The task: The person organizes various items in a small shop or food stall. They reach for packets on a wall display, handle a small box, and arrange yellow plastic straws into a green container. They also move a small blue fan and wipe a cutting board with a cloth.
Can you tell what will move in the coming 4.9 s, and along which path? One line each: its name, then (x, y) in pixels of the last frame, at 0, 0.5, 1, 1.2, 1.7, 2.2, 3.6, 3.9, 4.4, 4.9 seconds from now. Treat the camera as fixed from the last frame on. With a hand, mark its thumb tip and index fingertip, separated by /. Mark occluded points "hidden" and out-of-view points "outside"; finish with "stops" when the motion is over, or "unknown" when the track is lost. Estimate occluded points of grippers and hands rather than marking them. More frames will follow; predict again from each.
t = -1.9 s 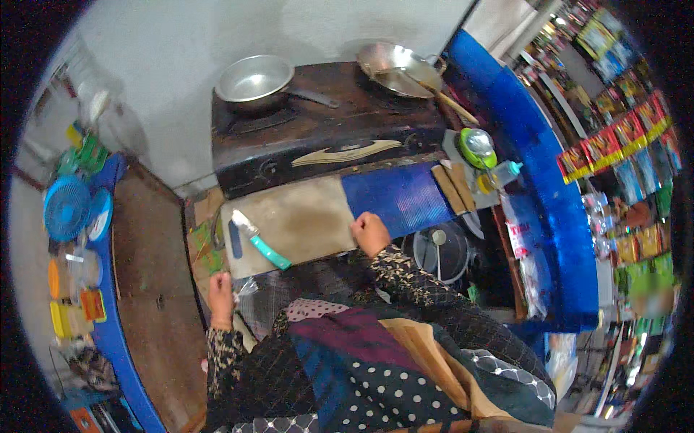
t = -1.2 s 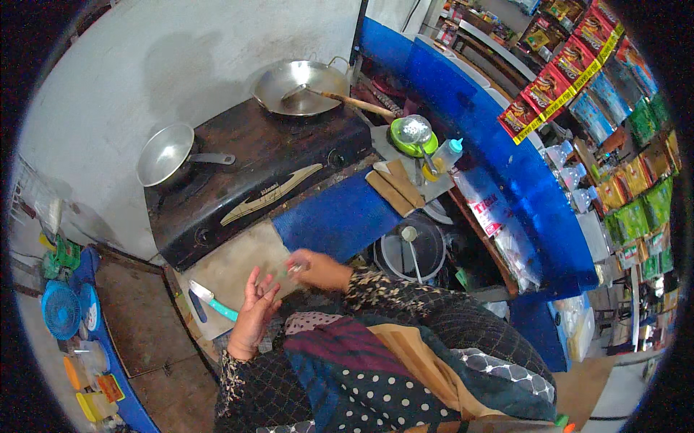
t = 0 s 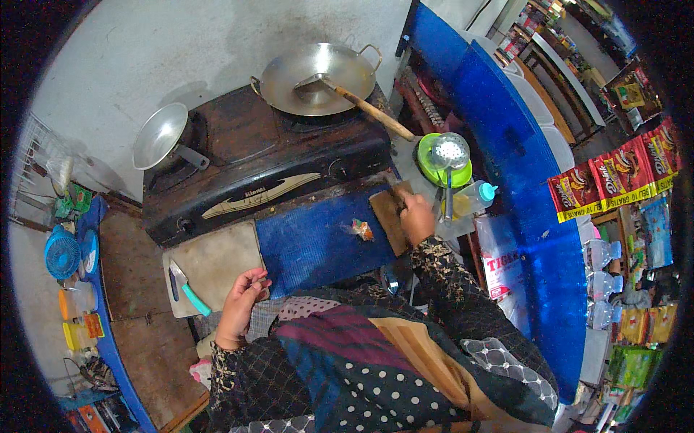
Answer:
small clear plastic packet: (359, 229) (359, 229) (378, 206) (387, 197) (385, 195) hidden hidden hidden (384, 203) (390, 184)
folded brown paper sheets: (390, 216) (398, 199) (394, 202) (394, 202) (394, 202) (398, 212) (318, 293) (393, 231) (398, 205) (396, 210)
left hand: (258, 284)/(262, 271) (246, 294)/(249, 279) (220, 305)/(231, 312) (219, 310)/(219, 300) (210, 321)/(205, 304) (216, 313)/(214, 297) (217, 318)/(217, 304) (224, 309)/(225, 295) (236, 305)/(237, 292) (246, 303)/(246, 290)
right hand: (404, 211)/(400, 196) (395, 221)/(394, 201) (385, 211)/(382, 199) (395, 206)/(397, 186) (387, 205)/(395, 180) (405, 205)/(418, 202) (327, 298)/(311, 288) (398, 229)/(392, 210) (399, 221)/(398, 207) (387, 200)/(389, 188)

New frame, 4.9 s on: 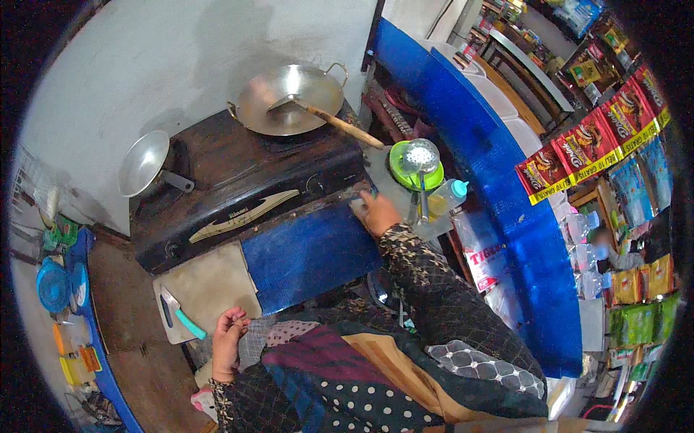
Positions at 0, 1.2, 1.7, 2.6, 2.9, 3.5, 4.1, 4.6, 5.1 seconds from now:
small clear plastic packet: (363, 195) (367, 209) stops
left hand: (239, 323)/(237, 311) (235, 319)/(237, 325) (264, 332)/(261, 306) (390, 332)/(393, 314) (383, 331)/(387, 315) (362, 338)/(364, 320) (345, 351)/(347, 337) (351, 350)/(355, 338) (362, 345)/(364, 331)
right hand: (362, 210)/(363, 198) (360, 334)/(364, 336) (380, 349)/(383, 325) (482, 370)/(486, 356) (514, 374)/(518, 359) (608, 342)/(610, 330) (590, 260)/(594, 255) (591, 270)/(591, 264) (604, 248)/(606, 238)

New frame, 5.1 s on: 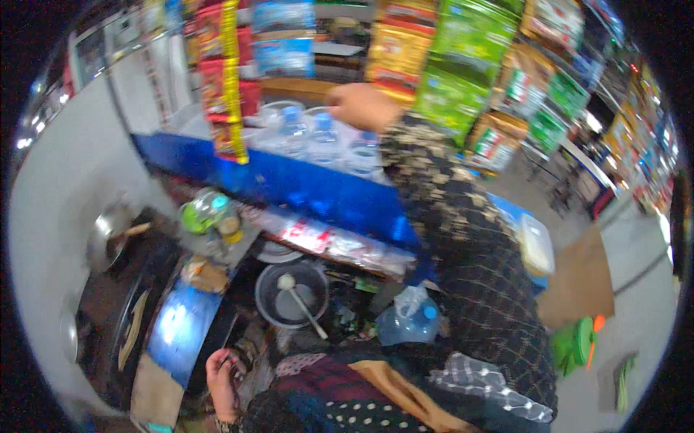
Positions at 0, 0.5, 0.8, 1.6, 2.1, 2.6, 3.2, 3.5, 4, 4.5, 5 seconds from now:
left hand: (227, 364)/(222, 352) (235, 341)/(237, 333) (240, 328)/(245, 321) (260, 303)/(278, 283) (228, 305)/(267, 275) (240, 293)/(268, 270) (275, 325)/(289, 319) (276, 323)/(272, 333) (319, 373)/(327, 365) (450, 425)/(454, 422) (498, 430)/(497, 431)
right hand: (329, 113)/(331, 105) (300, 136)/(312, 126) (307, 131)/(314, 123) (268, 333)/(269, 291) (216, 339)/(229, 285) (219, 339)/(232, 282) (246, 346)/(260, 296) (333, 386)/(332, 382) (375, 422)/(374, 420) outside outside

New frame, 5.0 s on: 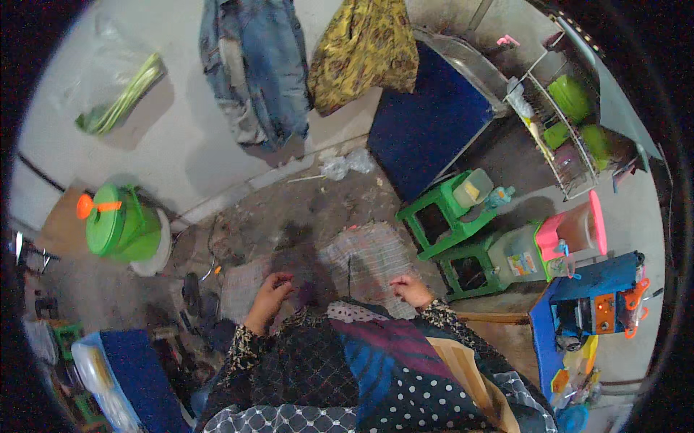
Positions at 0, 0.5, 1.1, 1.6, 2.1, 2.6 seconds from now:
yellow patterned cloth bag: (363, 52) (363, 52) (357, 48) (356, 46) (362, 41) (371, 29)
left hand: (291, 285)/(292, 276) (330, 197)/(331, 192) (373, 29)/(353, 10) (384, 40)/(378, 39) (328, 19)/(319, 9) (271, 71)/(269, 53)
right hand: (391, 285)/(390, 285) (390, 235)/(387, 230) (416, 64)/(416, 56) (394, 18)/(381, 20) (427, 30)/(426, 25) (344, 59)/(332, 55)

